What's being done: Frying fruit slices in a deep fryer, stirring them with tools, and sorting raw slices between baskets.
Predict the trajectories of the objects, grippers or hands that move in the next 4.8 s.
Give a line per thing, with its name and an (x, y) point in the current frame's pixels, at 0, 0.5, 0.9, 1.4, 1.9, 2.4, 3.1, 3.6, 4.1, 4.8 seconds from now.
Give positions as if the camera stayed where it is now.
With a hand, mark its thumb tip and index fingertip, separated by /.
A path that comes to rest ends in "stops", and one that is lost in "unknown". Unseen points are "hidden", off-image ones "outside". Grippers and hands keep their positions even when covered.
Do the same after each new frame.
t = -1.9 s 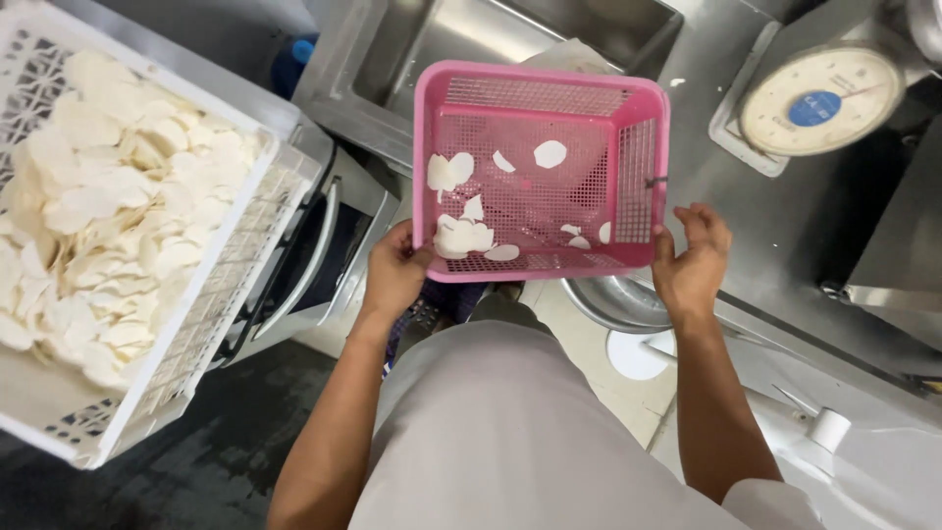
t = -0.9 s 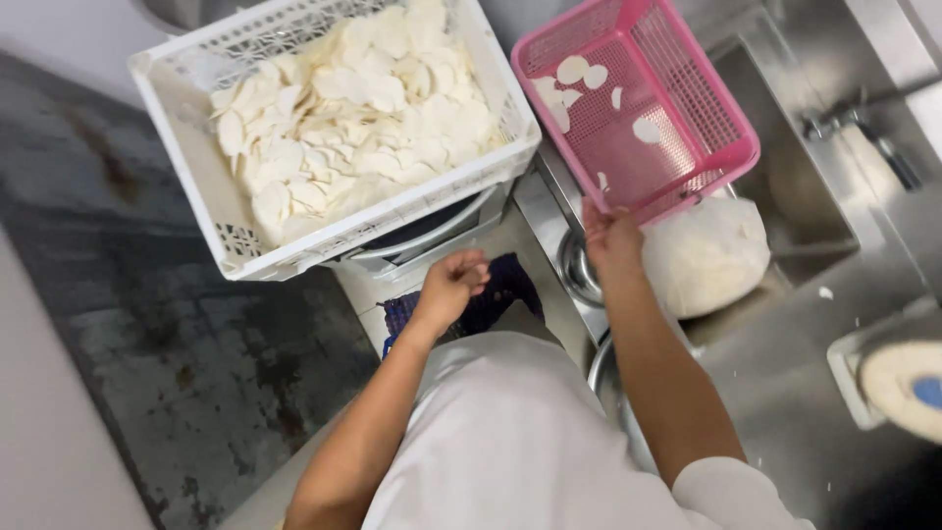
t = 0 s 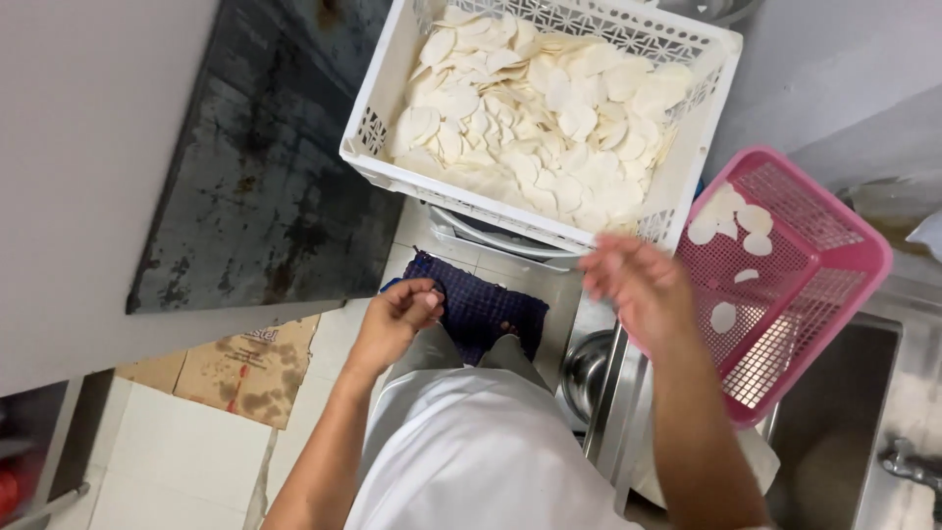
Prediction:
wire fryer basket with slices: hidden (34, 46) (34, 46) (34, 46) (34, 46) (34, 46) (33, 47) (56, 44) (70, 48) (70, 48)
left hand: (437, 297)/(435, 285) (386, 206)/(404, 191) (333, 161)/(357, 149) (288, 336)/(297, 321) (132, 489)/(145, 489) outside outside outside outside outside
right hand: (614, 260)/(601, 239) (594, 109)/(631, 99) (557, 117)/(581, 92) (573, 140)/(581, 133) (259, 374)/(259, 364) outside/(15, 410) outside outside outside outside

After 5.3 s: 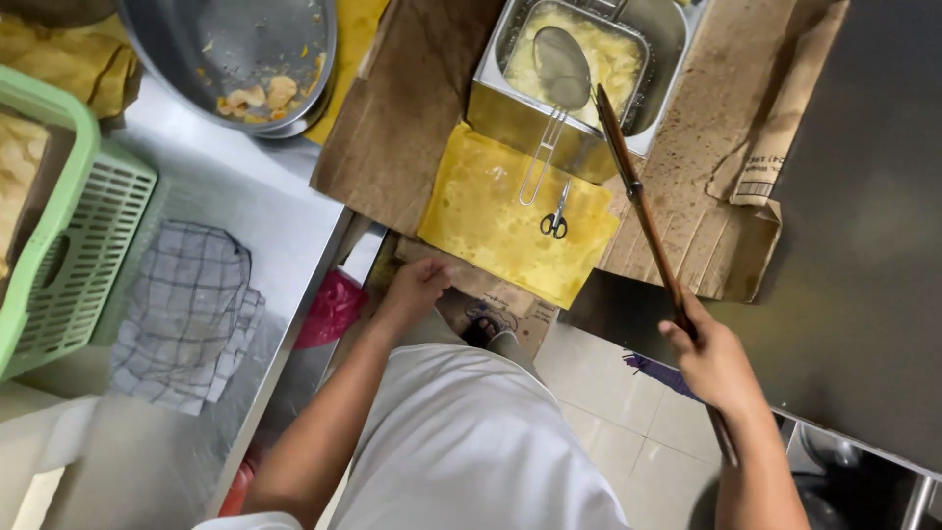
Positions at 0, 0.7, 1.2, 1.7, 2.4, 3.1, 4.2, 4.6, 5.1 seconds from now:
mesh skimmer with long wooden handle: (634, 190) (620, 177) (619, 187) (628, 178) (644, 228) (634, 207) (667, 196) (670, 186) (653, 198)
left hand: (449, 268)/(453, 268) (526, 199)/(514, 186) (519, 189)/(525, 188) (520, 198)/(522, 207) (533, 234)/(538, 190) (514, 236)/(539, 195) (508, 235)/(538, 196) stops
right hand: (665, 325)/(673, 287) (636, 306)/(653, 272) (625, 331)/(646, 292) (635, 320)/(660, 279) (686, 385)/(700, 334) (658, 348)/(676, 305) (709, 352)/(711, 294) (730, 349)/(722, 284) (709, 337)/(714, 292)

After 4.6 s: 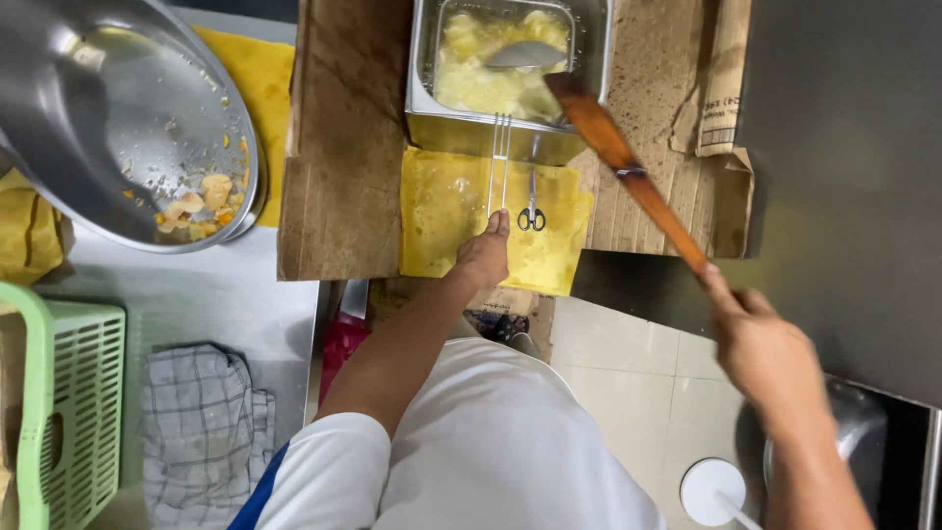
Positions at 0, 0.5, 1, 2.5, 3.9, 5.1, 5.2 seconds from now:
mesh skimmer with long wooden handle: (631, 174) (618, 189) (610, 185) (648, 209) (639, 209) (638, 205) (644, 212)
right hand: (732, 332)/(708, 268) (709, 325)/(702, 277) (699, 322)/(696, 275) (758, 376)/(746, 313) (744, 362)/(732, 308) (708, 364)/(712, 312) (717, 373)/(720, 319)

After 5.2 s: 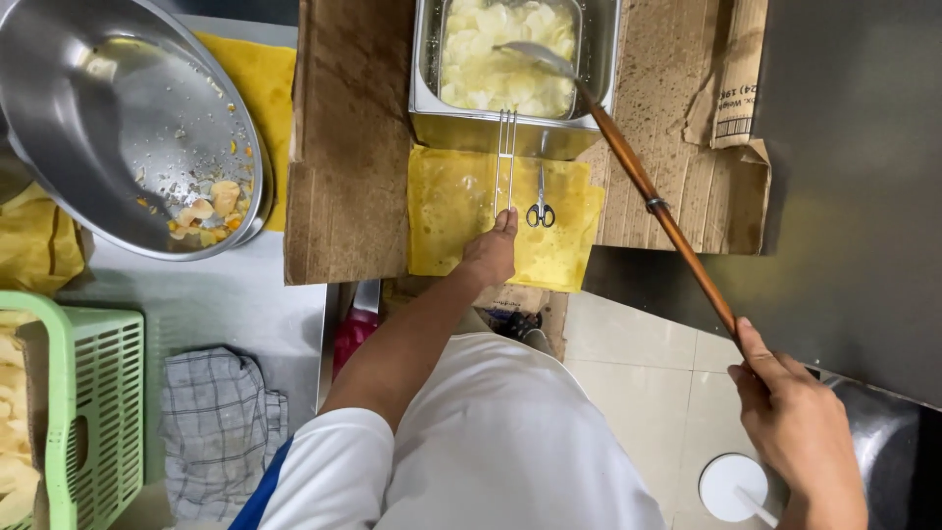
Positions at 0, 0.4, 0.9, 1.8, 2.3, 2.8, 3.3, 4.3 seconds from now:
mesh skimmer with long wooden handle: (656, 205) (620, 176) (617, 183) (614, 175) (640, 171) (637, 179) (611, 168) (621, 181)
right hand: (734, 371)/(737, 315) (683, 325)/(684, 276) (684, 331)/(685, 286) (665, 316)/(672, 276) (692, 328)/(694, 280) (712, 328)/(701, 284) (697, 312)/(681, 264) (688, 333)/(693, 287)

